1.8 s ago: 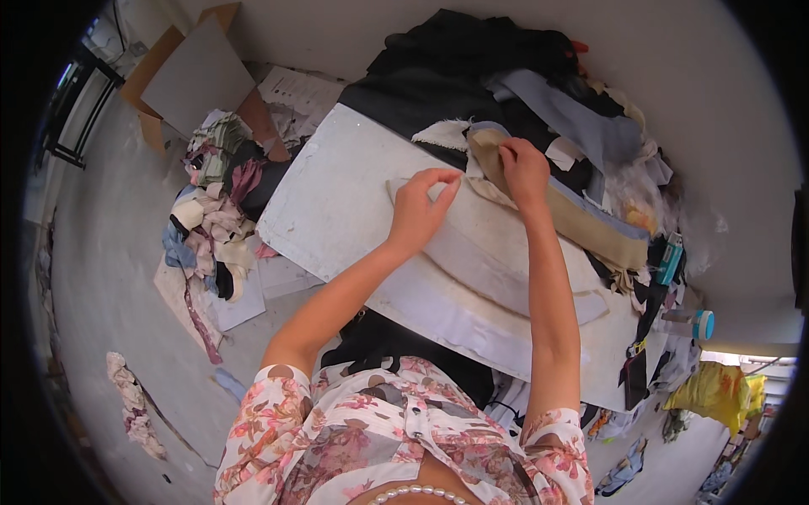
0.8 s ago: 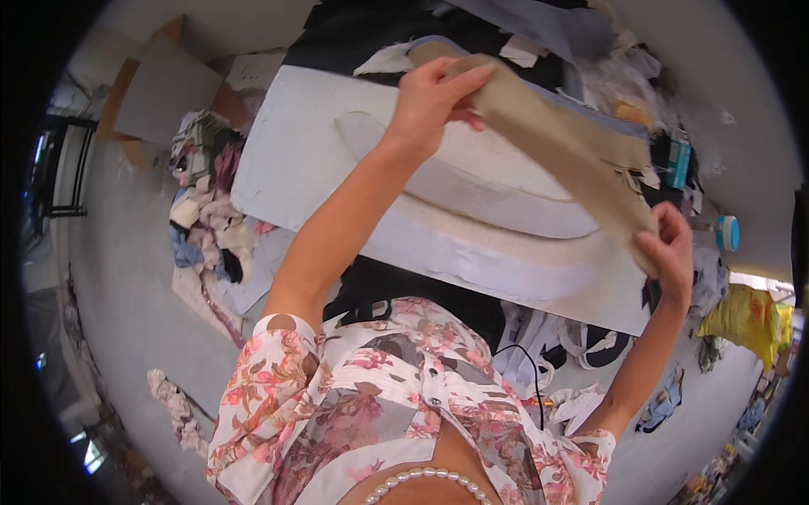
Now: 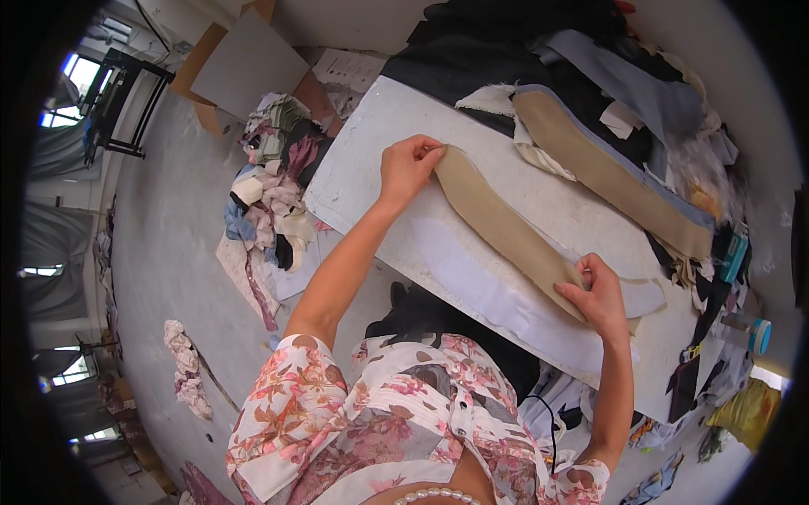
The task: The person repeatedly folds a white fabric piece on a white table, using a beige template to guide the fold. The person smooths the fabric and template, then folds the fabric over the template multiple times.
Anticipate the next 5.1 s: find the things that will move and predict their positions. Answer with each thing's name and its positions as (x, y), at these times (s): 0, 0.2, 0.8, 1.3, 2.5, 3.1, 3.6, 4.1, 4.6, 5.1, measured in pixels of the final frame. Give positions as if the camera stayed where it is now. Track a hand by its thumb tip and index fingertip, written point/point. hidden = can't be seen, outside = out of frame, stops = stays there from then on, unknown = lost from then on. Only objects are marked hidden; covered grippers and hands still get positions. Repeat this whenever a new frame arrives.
beige curved fabric strip: (516, 240) (515, 240) (523, 247) (530, 249) (554, 268) (518, 245) (515, 246) (513, 242) (545, 238) (545, 238)
white curved interfacing strip: (493, 300) (493, 300) (493, 300) (493, 300) (493, 300) (493, 300) (493, 300) (493, 300) (493, 300) (462, 291)
left hand: (442, 149)/(440, 151) (442, 149)/(439, 148) (487, 175)/(483, 145) (510, 197)/(511, 163) (567, 275)/(586, 236) (597, 303)/(617, 263) (595, 303)/(618, 269) unknown
right hand: (558, 288)/(576, 277) (559, 286)/(578, 275) (570, 285)/(585, 269) (579, 274)/(593, 259) (613, 293)/(628, 276) (619, 296)/(632, 279) (647, 296)/(660, 280) (667, 265)/(655, 277) (497, 285)/(507, 276) (470, 267)/(473, 268)

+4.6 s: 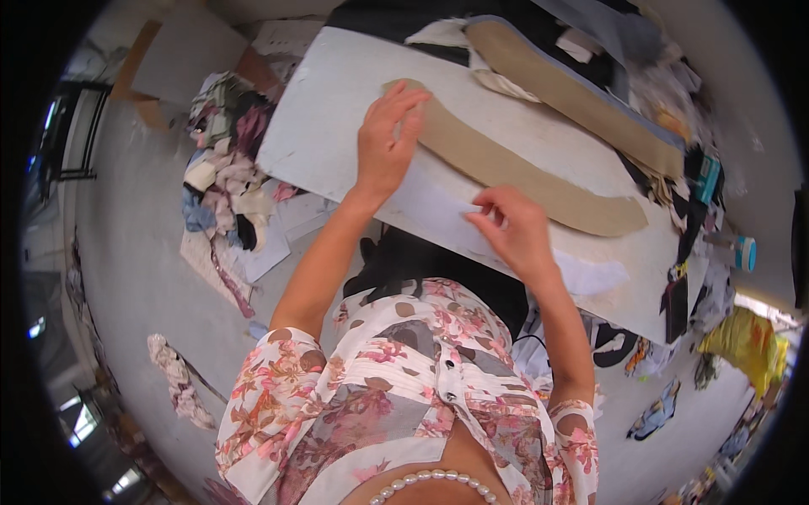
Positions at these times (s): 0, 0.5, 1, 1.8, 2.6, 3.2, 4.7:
white curved interfacing strip: (470, 232) (458, 221) (480, 228) (499, 230) (529, 220) (491, 172) (508, 184)
left hand: (421, 114)/(429, 96) (389, 164)/(390, 142) (413, 186)/(396, 138) (451, 164)/(465, 162) (458, 131)/(463, 134) (395, 96)/(392, 103) (478, 130)/(481, 97)
right hand: (473, 214)/(482, 204) (441, 201)/(445, 202) (469, 188)/(470, 187) (479, 213)/(502, 138) (614, 276)/(618, 259) (575, 224)/(580, 212) (589, 215)/(597, 201)

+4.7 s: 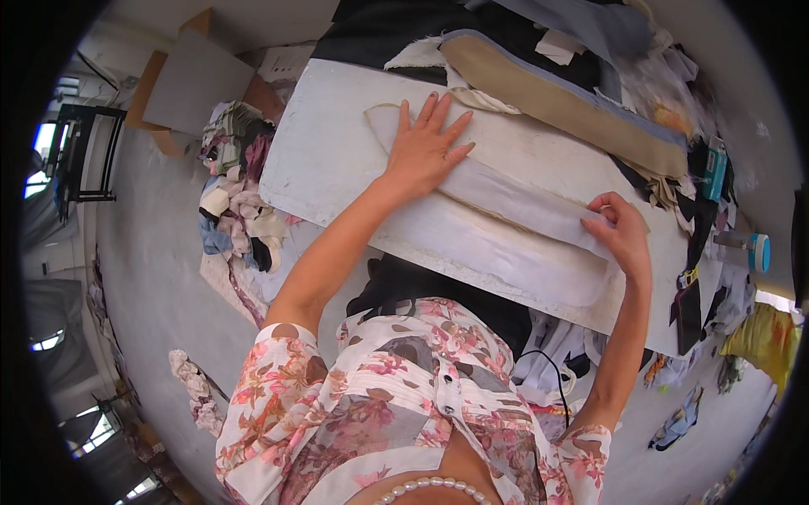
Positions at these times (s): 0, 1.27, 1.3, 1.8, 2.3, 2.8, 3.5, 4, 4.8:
white curved interfacing strip: (506, 199) (520, 210) (520, 210) (522, 210) (508, 200) stops
beige curved fabric strip: (564, 110) (564, 110) (564, 110) (564, 110) (564, 110) (564, 110) (585, 125) (579, 104) (479, 193)
left hand: (466, 148)/(467, 114) (529, 200)/(538, 161) (529, 200)/(538, 161) (527, 197)/(539, 161) (526, 197)/(540, 161) (499, 158)/(504, 130) (466, 64)/(469, 71) (515, 21)/(520, 29) (379, 120)/(380, 122)
right hand: (586, 228)/(595, 212) (629, 225)/(642, 207) (630, 225)/(643, 208) (630, 222)/(645, 213) (604, 212)/(624, 187) (528, 91)/(534, 88) (491, 55)/(496, 50) (640, 158)/(641, 144) (539, 237)/(556, 224)

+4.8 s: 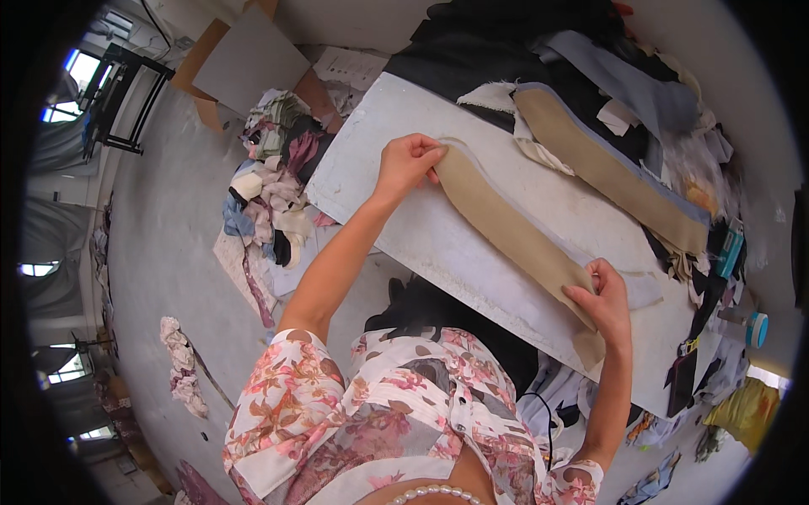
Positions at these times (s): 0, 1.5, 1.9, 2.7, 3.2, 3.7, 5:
beige curved fabric strip: (516, 237) (544, 250) (557, 261) (566, 266) (533, 240) stops
right hand: (566, 290)/(583, 281) (594, 283)/(607, 265) (593, 279)/(607, 263) (608, 276)/(621, 265) (645, 301)/(655, 287) (661, 286)/(672, 282) (603, 305)/(632, 272)

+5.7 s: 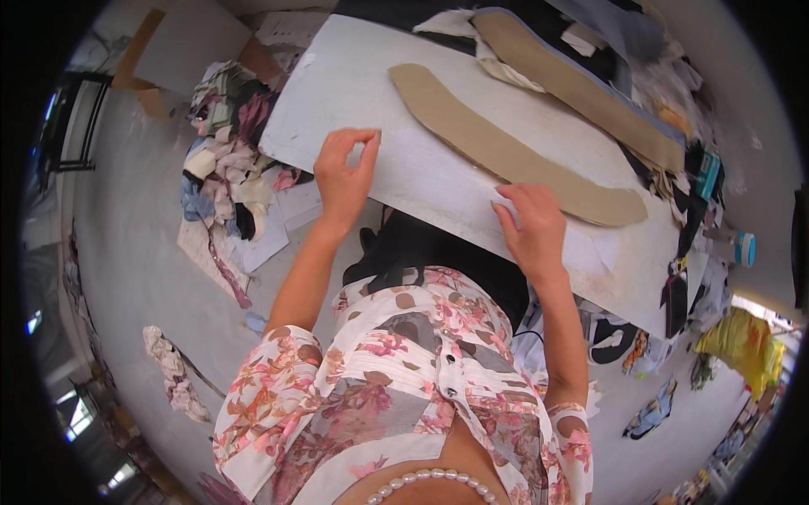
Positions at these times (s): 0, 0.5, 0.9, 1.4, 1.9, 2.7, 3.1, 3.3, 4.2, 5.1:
white curved interfacing strip: (474, 199) (503, 224) (449, 198) (502, 202) (488, 150) (495, 161) (508, 169) (515, 173) (533, 188) (535, 184)
left hand: (374, 140)/(372, 134) (405, 208)/(424, 224) (398, 179)/(405, 171) (432, 120)/(433, 127) (402, 80)/(395, 84) (452, 94)/(450, 67) (506, 132)/(508, 99) (513, 144)/(519, 113) unknown
right hand: (499, 208)/(503, 194) (441, 204)/(437, 194) (447, 214)/(443, 164) (566, 256)/(572, 229) (555, 196)/(559, 174) (556, 191)/(563, 168) (555, 189)/(565, 165) (572, 195)/(582, 171) (622, 223)/(629, 201) (640, 202)/(665, 186)

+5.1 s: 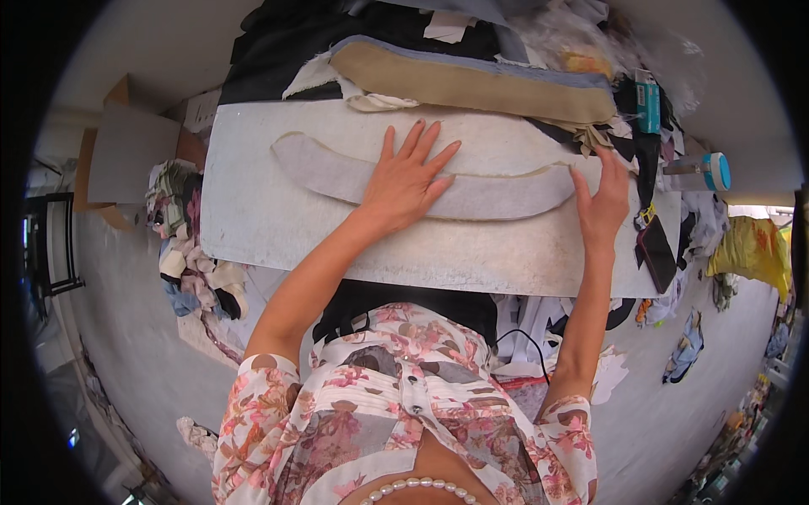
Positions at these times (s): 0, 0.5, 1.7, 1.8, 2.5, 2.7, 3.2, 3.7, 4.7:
white curved interfacing strip: (453, 197) (428, 192) stops
beige curved fabric strip: (470, 88) (470, 88) (495, 93) (496, 96) (470, 93) (485, 73) (420, 211) (407, 192) (419, 196)
left hand: (447, 179)/(456, 143) (446, 177)/(456, 143) (336, 83)/(342, 81) (337, 84)/(342, 82) (366, 34)/(375, 32) (379, 9)/(394, 10) (307, 166)/(313, 164) (290, 145)/(290, 151) (334, 144)/(322, 116)
right hand: (575, 171)/(597, 143) (523, 179)/(537, 146) (374, 66)/(381, 61) (377, 65)/(383, 62) (424, 68)/(410, 39) (563, 112)/(562, 95) (521, 244)/(536, 232) (486, 219)/(498, 205) (489, 199)/(497, 185)

